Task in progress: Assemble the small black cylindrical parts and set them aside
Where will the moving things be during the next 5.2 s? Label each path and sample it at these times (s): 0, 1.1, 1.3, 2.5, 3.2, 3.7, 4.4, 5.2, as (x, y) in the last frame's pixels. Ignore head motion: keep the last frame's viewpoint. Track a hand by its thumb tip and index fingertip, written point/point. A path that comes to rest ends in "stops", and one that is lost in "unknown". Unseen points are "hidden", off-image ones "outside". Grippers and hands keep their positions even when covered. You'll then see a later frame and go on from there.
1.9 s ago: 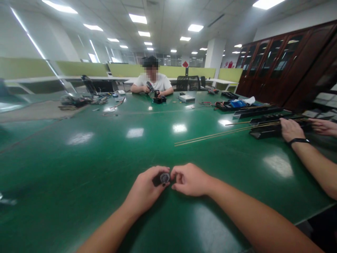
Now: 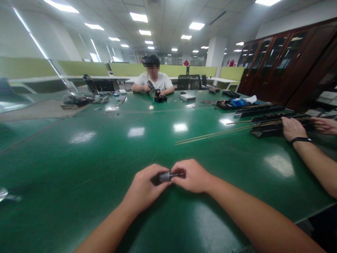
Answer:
small black cylindrical rotor with metal shaft: (166, 177) (165, 177) (165, 177) (163, 176) (159, 176) (158, 175) (157, 173) hidden
left hand: (169, 181)/(169, 175) (168, 181)/(169, 175) (168, 180)/(169, 175) (166, 179)/(167, 173) (164, 179)/(165, 173) (161, 179)/(163, 171) (159, 177)/(161, 169) unknown
right hand: (173, 180)/(171, 177) (173, 181)/(171, 179) (173, 180)/(172, 179) (174, 181)/(174, 178) (174, 178)/(174, 177) (175, 177)/(175, 176) (176, 175)/(176, 173) (174, 174)/(174, 171)

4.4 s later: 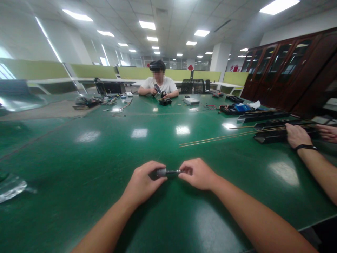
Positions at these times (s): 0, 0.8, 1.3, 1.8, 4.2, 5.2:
small black cylindrical rotor with metal shaft: (163, 172) hidden hidden outside (107, 169) (167, 176)
right hand: (180, 176)/(180, 174) (178, 175)/(178, 172) (175, 177)/(175, 175) (178, 185)/(181, 185) (176, 198)/(176, 188) (178, 186)/(173, 175)

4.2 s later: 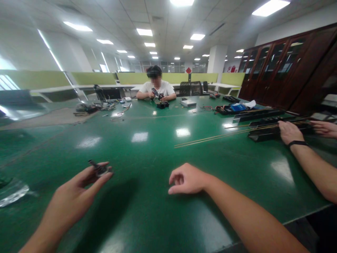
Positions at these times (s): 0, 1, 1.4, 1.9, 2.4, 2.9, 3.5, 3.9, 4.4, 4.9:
small black cylindrical rotor with metal shaft: (102, 170) (159, 175) (160, 175) (163, 173) (162, 174) (163, 175) (162, 175) (162, 174) stops
left hand: (110, 173)/(107, 165) (164, 181)/(166, 172) (161, 178)/(168, 172) (166, 179)/(170, 169) (166, 179)/(169, 172) (167, 180)/(170, 172) (166, 179)/(169, 172) (165, 178)/(168, 171) (164, 177)/(167, 171) (162, 177)/(165, 169)
right hand: (169, 196)/(170, 187) (172, 185)/(167, 175) (172, 185)/(169, 175) (173, 180)/(171, 172) (172, 179)/(170, 174) (172, 180)/(170, 176) (171, 178)/(170, 177) (171, 178)/(170, 176) (172, 178)/(173, 176) (174, 176)/(174, 174)

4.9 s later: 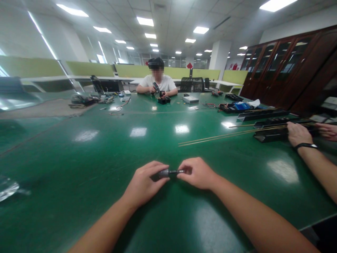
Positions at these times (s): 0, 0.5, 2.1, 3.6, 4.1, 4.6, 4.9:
small black cylindrical rotor with metal shaft: (165, 174) (162, 171) outside outside (65, 206) (106, 173) (161, 170)
left hand: (167, 177)/(170, 169) (164, 175)/(166, 167) (129, 199)/(132, 183) unknown
right hand: (179, 176)/(179, 174) (180, 174)/(181, 172) (175, 181)/(175, 178) (175, 188)/(174, 183) (176, 189)/(174, 184) (176, 188)/(175, 183) (180, 178)/(181, 173)

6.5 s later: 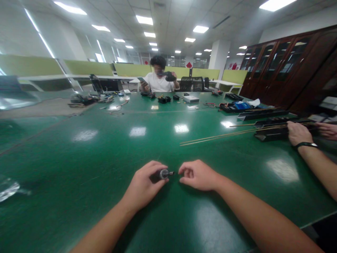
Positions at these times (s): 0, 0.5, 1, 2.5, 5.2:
small black cylindrical rotor with metal shaft: (164, 174) (165, 176) (168, 176) (167, 176) outside
left hand: (166, 178)/(169, 171) (169, 180)/(173, 169) (170, 181)/(172, 173) (170, 181)/(171, 174) (123, 192)/(124, 181)
right hand: (181, 182)/(180, 177) (180, 181)/(178, 172) (177, 182)/(174, 172) (179, 180)/(177, 178) (178, 174)/(179, 177)

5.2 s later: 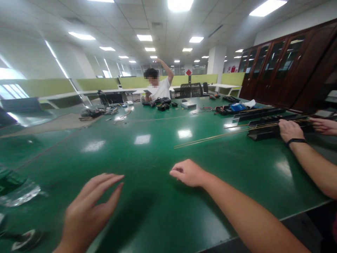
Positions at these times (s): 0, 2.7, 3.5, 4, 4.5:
small black cylindrical rotor with metal shaft: (26, 240) (121, 180) (165, 175) stops
left hand: (121, 189)/(120, 180) (127, 184)/(125, 175) (170, 180)/(171, 174) (170, 180)/(171, 175) (170, 179)/(172, 171)
right hand: (171, 174)/(172, 177) (171, 181)/(169, 177) (171, 186)/(173, 181) (172, 182)/(173, 181) (173, 176)/(173, 172)

